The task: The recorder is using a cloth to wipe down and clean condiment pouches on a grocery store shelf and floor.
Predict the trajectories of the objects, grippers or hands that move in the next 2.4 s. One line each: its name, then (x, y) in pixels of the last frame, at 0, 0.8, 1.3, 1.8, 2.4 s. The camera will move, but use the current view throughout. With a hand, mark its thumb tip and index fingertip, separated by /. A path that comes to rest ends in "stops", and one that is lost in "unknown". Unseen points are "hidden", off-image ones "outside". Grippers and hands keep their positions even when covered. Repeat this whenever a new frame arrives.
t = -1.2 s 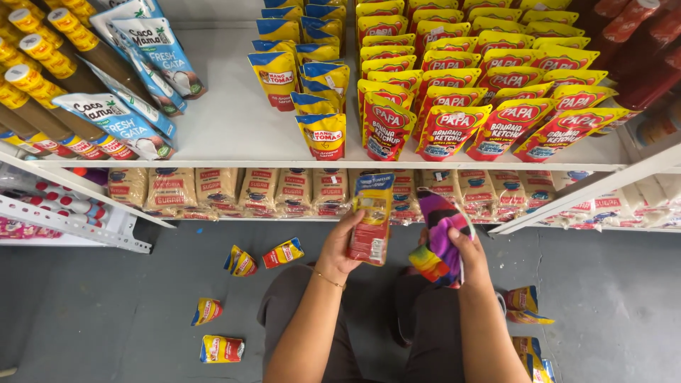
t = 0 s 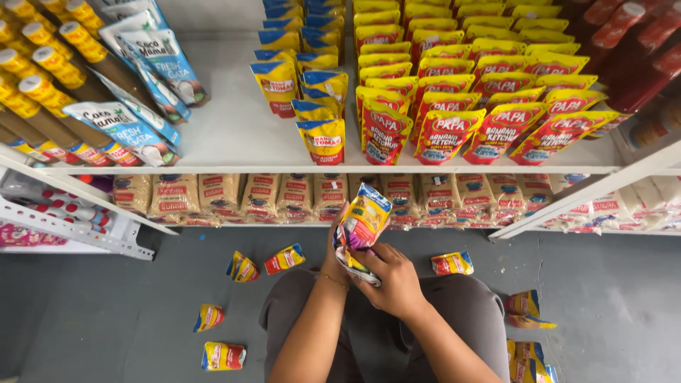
yellow, red and blue sauce pouch: (365, 218) (365, 226) (369, 223) (368, 241) (367, 225)
multicolored purple cloth: (354, 253) (379, 230) (362, 237) (398, 215) (373, 229)
right hand: (358, 277)/(354, 251) (378, 243)/(384, 221) (365, 262)/(364, 236) (393, 234)/(401, 214) (370, 248)/(374, 223)

